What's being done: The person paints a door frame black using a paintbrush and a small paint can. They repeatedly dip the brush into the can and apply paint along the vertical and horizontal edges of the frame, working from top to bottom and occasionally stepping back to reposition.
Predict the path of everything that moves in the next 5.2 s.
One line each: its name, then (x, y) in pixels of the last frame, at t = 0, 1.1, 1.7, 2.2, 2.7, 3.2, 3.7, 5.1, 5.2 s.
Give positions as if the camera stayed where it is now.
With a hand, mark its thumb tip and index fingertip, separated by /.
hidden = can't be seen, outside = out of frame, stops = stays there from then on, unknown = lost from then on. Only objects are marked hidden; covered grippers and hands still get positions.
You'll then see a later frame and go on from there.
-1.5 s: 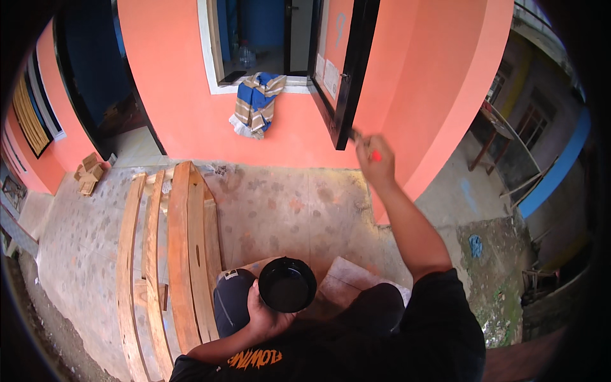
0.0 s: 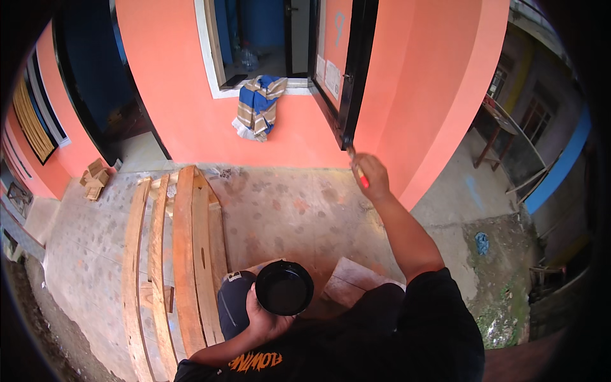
small black paint can: (284, 287) (285, 281) (270, 275) (258, 256) (245, 138) (131, 108) (74, 71) hidden hidden
paintbrush with red-tipped handle: (356, 164) outside outside (384, 33) outside outside (431, 157) (440, 300) (440, 300)
left hand: (250, 280)/(291, 271) (254, 277)/(290, 266) (230, 267)/(278, 253) (200, 220)/(274, 201) (201, 77)/(283, 83) (53, 98)/(245, 36) (51, 47)/(248, 19) unknown
right hand: (352, 165)/(355, 162) outside outside (379, 38)/(376, 23) outside outside (429, 156)/(430, 159) (435, 298)/(443, 297) (435, 298)/(443, 296)

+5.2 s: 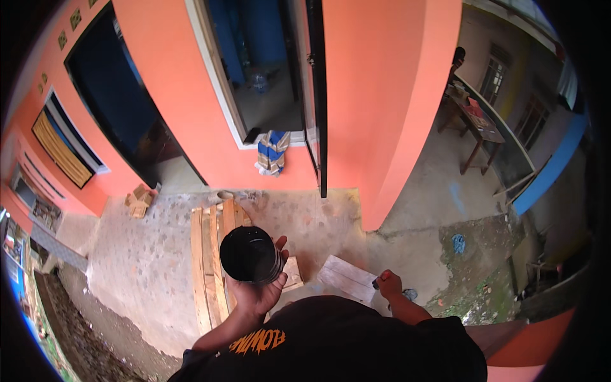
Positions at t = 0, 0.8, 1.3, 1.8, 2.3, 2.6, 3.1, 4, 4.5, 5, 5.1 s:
small black paint can: (251, 256) (239, 257) (223, 236) (231, 223) (245, 216) (250, 209) (253, 200) (252, 192) (249, 198) (247, 219) (240, 228)
paintbrush with red-tipped handle: (380, 282) (378, 195) (348, 51) outside (345, 56) outside outside hidden hidden (369, 77) (383, 109)
left hand: (228, 253)/(266, 238) (219, 257)/(251, 239) (202, 235)/(231, 217) (211, 223)/(240, 206) (222, 218)/(248, 198) (228, 212)/(253, 192) (240, 203)/(255, 191) (233, 197)/(250, 182) (231, 206)/(249, 191) (224, 223)/(248, 201) (218, 232)/(242, 209)
right hand: (377, 280)/(382, 280) (377, 197)/(381, 196) (343, 53)/(347, 50) outside (342, 54)/(345, 52) outside outside unknown

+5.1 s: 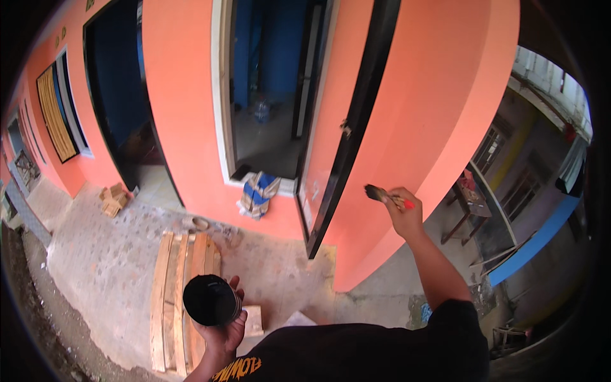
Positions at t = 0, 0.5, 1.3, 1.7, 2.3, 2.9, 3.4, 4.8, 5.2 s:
small black paint can: (212, 301) (139, 367) outside hidden hidden hidden hidden (42, 226) (52, 217)
paintbrush with red-tipped handle: (389, 198) (360, 314) (299, 325) (276, 303) (221, 333) (177, 338) (162, 300) (119, 276) (79, 222)
left hand: (188, 301)/(217, 280) (130, 362)/(141, 338) outside unknown
right hand: (384, 198)/(387, 197) (357, 311)/(363, 311) (295, 327)/(299, 321) (273, 306)/(271, 297) (215, 335)/(221, 330) (171, 339)/(174, 333) (158, 298)/(161, 297) (117, 273)/(121, 275) (78, 223)/(82, 223)

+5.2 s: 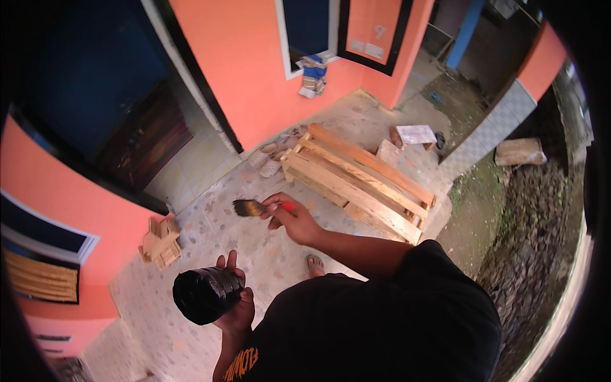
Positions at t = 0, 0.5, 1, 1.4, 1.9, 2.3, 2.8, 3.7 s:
small black paint can: (207, 294) (237, 292) (231, 305) (222, 307) (228, 302) (228, 300) (232, 294) (228, 294)
paintbrush with red-tipped handle: (264, 207) (273, 252) (259, 278) (248, 284) (254, 285) (255, 284) (261, 283) (253, 284)
left hand: (194, 287)/(218, 257) (226, 279)/(261, 259) (218, 296)/(249, 278) (208, 299)/(239, 282) (210, 294)/(243, 279) (214, 291)/(245, 277) (216, 286)/(246, 275) (207, 289)/(239, 279)
right hand: (271, 205)/(266, 205) (277, 257)/(279, 248) (265, 283)/(263, 279) (256, 292)/(253, 282) (268, 291)/(263, 275) (314, 277)/(317, 271) (354, 278)/(363, 283) (365, 280)/(375, 278)

